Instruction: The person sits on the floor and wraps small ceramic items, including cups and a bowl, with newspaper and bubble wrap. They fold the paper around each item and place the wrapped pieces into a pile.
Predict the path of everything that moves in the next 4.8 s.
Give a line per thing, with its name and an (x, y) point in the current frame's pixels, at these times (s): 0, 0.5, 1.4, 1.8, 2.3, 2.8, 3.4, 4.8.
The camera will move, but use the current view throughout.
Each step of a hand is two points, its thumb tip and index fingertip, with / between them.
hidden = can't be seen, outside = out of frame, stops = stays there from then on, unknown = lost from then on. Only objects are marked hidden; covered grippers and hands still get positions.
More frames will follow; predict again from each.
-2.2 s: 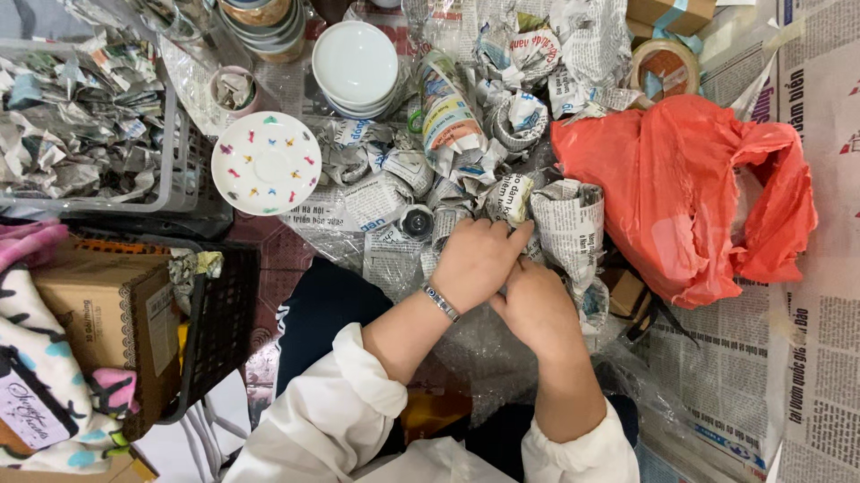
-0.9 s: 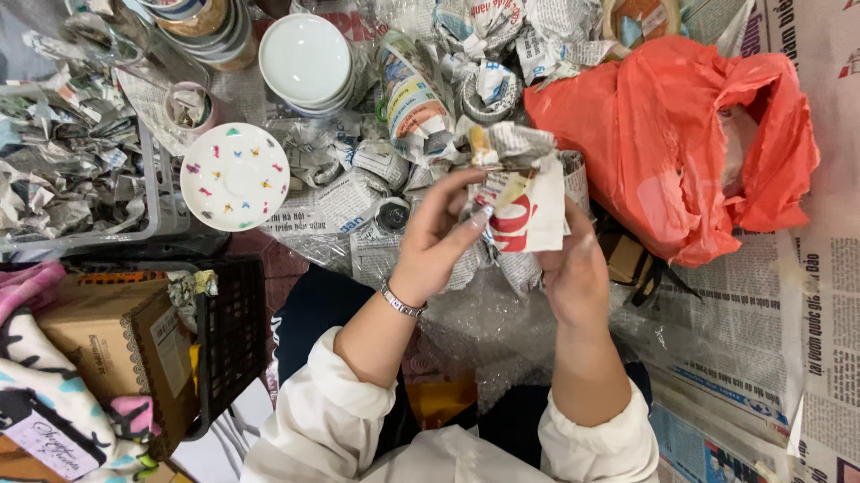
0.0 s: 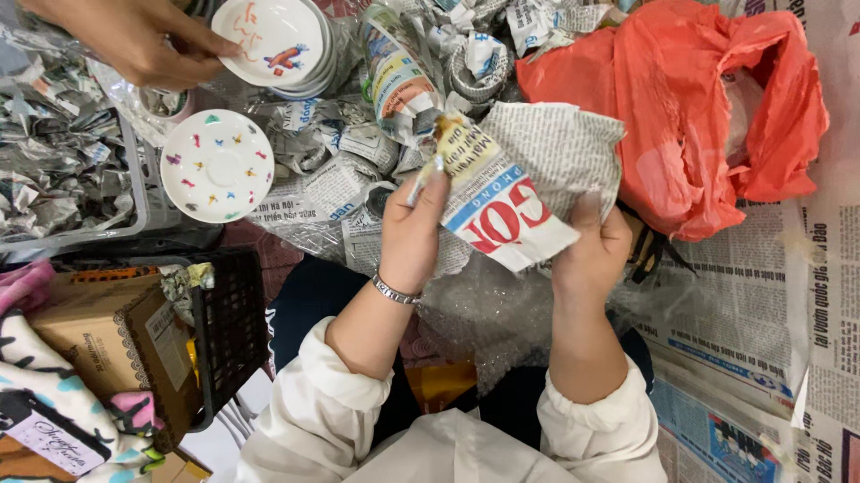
newspaper piece with red lettering: (524, 181) (610, 133) (635, 190) (692, 192) (744, 198) (713, 180) (452, 159) (489, 346)
newspaper strip with blue headline: hidden hidden (519, 242) (534, 213) (554, 193) (596, 107) hidden hidden
left hand: (439, 179)/(459, 181) (445, 187)/(450, 163) (514, 257)/(520, 212) (504, 257)/(502, 198) (450, 210)/(463, 182) (403, 170)/(408, 163) (429, 185)/(411, 145) (453, 366)/(456, 329)
right hand: (594, 197)/(573, 181) (631, 190)/(635, 173) (686, 201)/(661, 163) (756, 218)/(731, 176) (809, 250)/(812, 190) (768, 221)/(776, 164) (461, 265)/(459, 221) (518, 332)/(512, 323)

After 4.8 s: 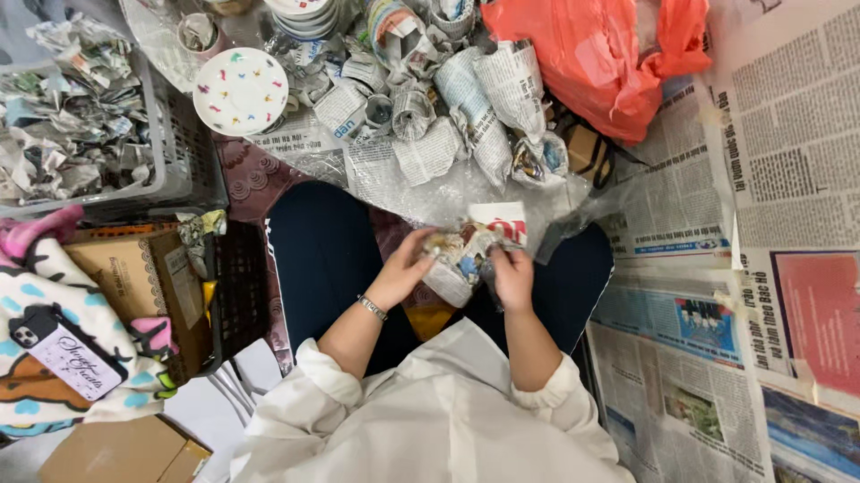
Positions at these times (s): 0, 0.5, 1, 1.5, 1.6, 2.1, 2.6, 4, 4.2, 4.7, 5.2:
newspaper piece with red lettering: (468, 252) (425, 225) (442, 231) (420, 227) (429, 209) (450, 254) hidden hidden hidden hidden hidden
newspaper sheet with colourful green picture: hidden hidden hidden hidden (669, 34) (508, 177) (437, 252) (432, 241) (438, 247) stops
left hand: (435, 259)/(437, 230) (406, 222)/(412, 212) (421, 228)/(428, 214) (414, 231)/(425, 214) (414, 228)/(426, 211) (436, 241)/(443, 236) (448, 277)/(458, 254) (410, 219)/(424, 219) (423, 222)/(435, 223) (434, 229)/(441, 233) (432, 228)/(438, 235)
right hand: (494, 246)/(488, 241) (462, 201)/(461, 154) unknown

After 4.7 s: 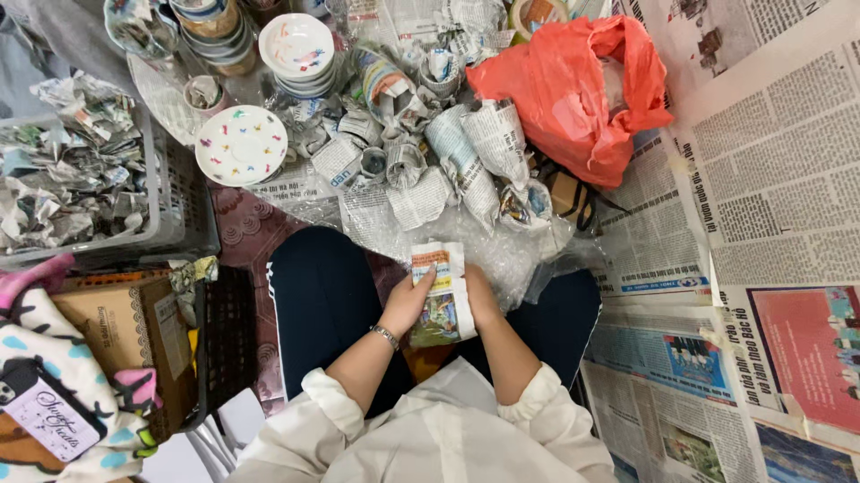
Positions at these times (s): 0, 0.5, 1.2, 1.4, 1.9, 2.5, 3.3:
newspaper sheet with colourful green picture: (439, 293) (437, 291) (437, 291) (438, 292) (437, 292) (500, 212) (467, 227)
left hand: (432, 268)/(439, 272) (431, 267)/(436, 275) (430, 267)/(432, 275) (431, 267)/(432, 275) (427, 265)/(433, 273) (371, 249)/(390, 241) (396, 257)/(407, 246)
right hand: (459, 260)/(440, 266) (452, 262)/(437, 270) (451, 263)/(438, 272) (449, 266)/(438, 274) (451, 262)/(438, 271) (505, 245)/(505, 240) (465, 269)/(462, 266)

